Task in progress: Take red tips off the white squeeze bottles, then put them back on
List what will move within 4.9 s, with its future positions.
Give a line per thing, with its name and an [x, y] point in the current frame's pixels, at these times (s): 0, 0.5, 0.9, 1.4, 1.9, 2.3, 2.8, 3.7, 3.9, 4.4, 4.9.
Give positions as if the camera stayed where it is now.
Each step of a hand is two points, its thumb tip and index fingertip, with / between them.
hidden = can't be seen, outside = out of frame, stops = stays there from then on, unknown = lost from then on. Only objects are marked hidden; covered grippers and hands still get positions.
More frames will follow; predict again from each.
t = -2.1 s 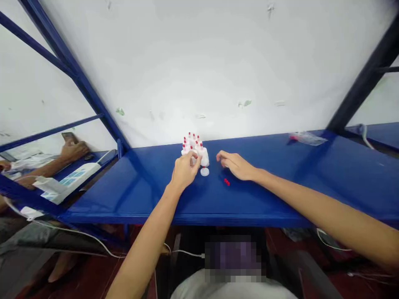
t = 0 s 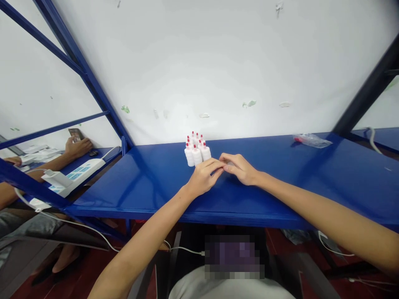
white nozzle lid: [217, 157] [203, 155] [192, 153] [207, 163] stops
white nozzle lid: hidden hidden hidden hidden [229, 172] [212, 162] [193, 152] hidden hidden hidden hidden
white nozzle lid: hidden hidden hidden hidden [232, 173] hidden hidden [225, 161] [224, 161] [222, 160] [220, 159]
small red tip: hidden hidden hidden hidden hidden hidden [199, 145] [207, 154] [207, 154] [207, 154] hidden
small red tip: hidden [223, 170] [200, 152] [205, 159] [206, 159] [207, 158] [207, 158] hidden hidden hidden hidden
left hand: [223, 169]/[227, 168] [224, 172]/[226, 171] [203, 153]/[202, 153] [206, 160]/[203, 161] [224, 168]/[224, 167] [227, 171]/[230, 168] [200, 149]/[202, 145] [218, 165]/[220, 161] [221, 167]/[224, 165] [220, 170]/[226, 168] [217, 163]/[217, 161]
right hand: [223, 167]/[225, 169] [221, 169]/[222, 172] [223, 156]/[220, 156] [222, 158]/[219, 160] [223, 166]/[219, 161] [226, 168]/[220, 165] [227, 161]/[221, 161] [216, 163]/[213, 164] [219, 167]/[217, 171] [218, 168]/[212, 169] [220, 162]/[210, 155]

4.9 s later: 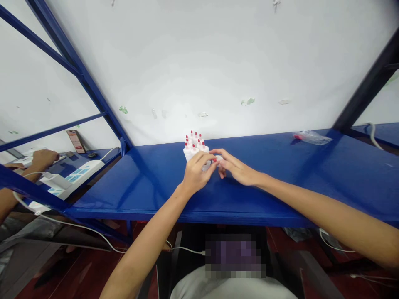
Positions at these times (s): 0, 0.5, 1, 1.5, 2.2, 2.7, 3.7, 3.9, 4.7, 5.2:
white nozzle lid: hidden [207, 160] [207, 160] [207, 160] [211, 164] hidden hidden hidden [202, 180] [205, 182]
white nozzle lid: [219, 159] [205, 156] [207, 155] [207, 155] [211, 160] [208, 182] [208, 181] [209, 181] [228, 152] [232, 152]
small red tip: [214, 161] [205, 150] [205, 149] [205, 149] [211, 155] [215, 176] [222, 163] stops
left hand: [215, 162]/[215, 160] [208, 152]/[208, 153] [193, 163]/[191, 174] [207, 158]/[208, 147] [215, 161]/[216, 153] [210, 184]/[208, 183] [215, 185]/[208, 184] [215, 185]/[209, 181] [208, 180]/[205, 181] [213, 184]/[209, 179]
right hand: [218, 162]/[209, 155] [217, 161]/[213, 162] [222, 159]/[231, 171] [220, 162]/[215, 157] [219, 157]/[220, 166] [212, 182]/[223, 183] [223, 163]/[221, 165] [223, 163]/[220, 164] [231, 151]/[235, 156] [226, 156]/[231, 160]

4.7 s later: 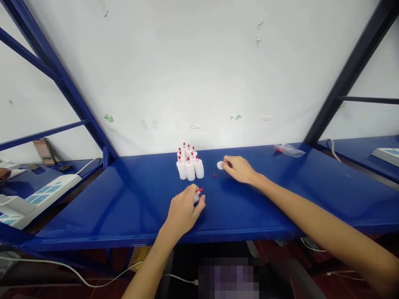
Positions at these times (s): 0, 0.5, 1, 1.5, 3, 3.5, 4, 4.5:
white nozzle lid: hidden hidden hidden hidden [195, 196] [203, 200] [196, 194] [200, 197]
white nozzle lid: [197, 196] [200, 198] [202, 197] [196, 194] [230, 164] stops
white nozzle lid: [221, 165] [225, 166] [230, 167] stops
small red tip: [201, 190] [206, 191] [206, 190] [220, 175] [218, 179] stops
small red tip: hidden hidden hidden hidden [198, 192] [208, 183] [218, 176] [219, 176]
left hand: [202, 195]/[199, 196] [208, 200]/[203, 194] [206, 199]/[205, 199] [203, 195]/[199, 189] [197, 195]/[199, 199] [207, 200]/[206, 205] [200, 193]/[201, 186] [206, 198]/[204, 196]
right hand: [223, 164]/[227, 169] [219, 170]/[223, 174] [204, 193]/[214, 200] [222, 178]/[225, 180] [231, 157]/[235, 162] [205, 197]/[214, 202] [219, 177]/[226, 182] [220, 178]/[223, 179]

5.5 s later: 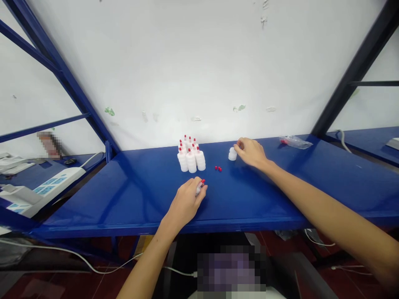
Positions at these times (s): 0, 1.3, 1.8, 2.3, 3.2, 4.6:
white nozzle lid: [199, 189] [202, 190] [203, 192] [203, 191] [196, 186] [176, 212]
small red tip: [203, 181] [207, 184] [208, 185] [209, 185] [199, 181] [186, 212]
left hand: [205, 186]/[202, 192] [211, 192]/[209, 191] [212, 192]/[209, 192] [212, 192]/[210, 192] [199, 185]/[198, 176] [184, 231]/[175, 226]
right hand: [236, 146]/[237, 149] [224, 167]/[221, 167] [236, 142]/[232, 140] [231, 151]/[228, 149] [234, 154]/[234, 152] [204, 181]/[195, 177]

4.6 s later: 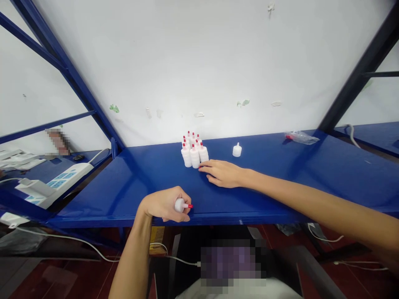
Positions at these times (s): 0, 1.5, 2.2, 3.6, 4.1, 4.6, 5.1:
white nozzle lid: [181, 205] [206, 191] [203, 182] [216, 158] [238, 145] stops
small red tip: [190, 206] [213, 187] hidden hidden hidden hidden hidden
small red tip: hidden hidden hidden [204, 180] [211, 181] [209, 181] [216, 167]
left hand: [189, 223]/[181, 218] [213, 188]/[209, 194] [203, 182]/[207, 183] [208, 183]/[206, 177] [211, 183]/[206, 193] [211, 187]/[208, 193] [210, 184]/[210, 186]
right hand: [208, 177]/[199, 173] [225, 161]/[220, 160] [209, 172]/[216, 181] [219, 156]/[221, 161] [238, 139]/[242, 143] [205, 185]/[213, 185] [205, 178]/[216, 187]

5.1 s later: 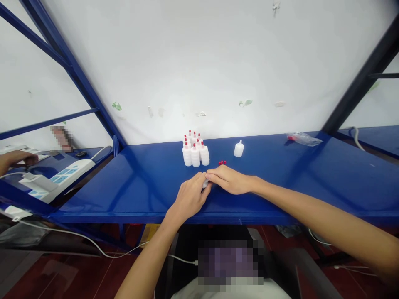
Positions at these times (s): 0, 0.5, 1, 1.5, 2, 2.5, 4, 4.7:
white nozzle lid: [205, 184] [204, 185] [205, 187] [205, 185] [233, 151] [240, 143] [235, 141] [235, 141]
white squeeze bottle: [196, 157] [196, 157] [196, 157] [196, 157] [196, 157] [196, 157] [202, 184] [199, 179]
small red tip: [216, 167] [224, 151] [224, 163] hidden hidden hidden hidden hidden
small red tip: [194, 145] [194, 145] [194, 145] [194, 145] [194, 145] [194, 145] [210, 174] [225, 151]
left hand: [210, 183]/[210, 185] [207, 186]/[210, 186] [210, 185]/[207, 189] [210, 185]/[209, 181] [203, 176]/[205, 179] [206, 177]/[203, 192] [212, 182]/[211, 182] [202, 178]/[206, 168]
right hand: [205, 177]/[216, 186] [223, 151]/[232, 161] [224, 167]/[229, 167] [214, 171]/[219, 173] [234, 144]/[240, 154] [240, 137]/[244, 144] [209, 179]/[217, 183] [223, 152]/[235, 161]

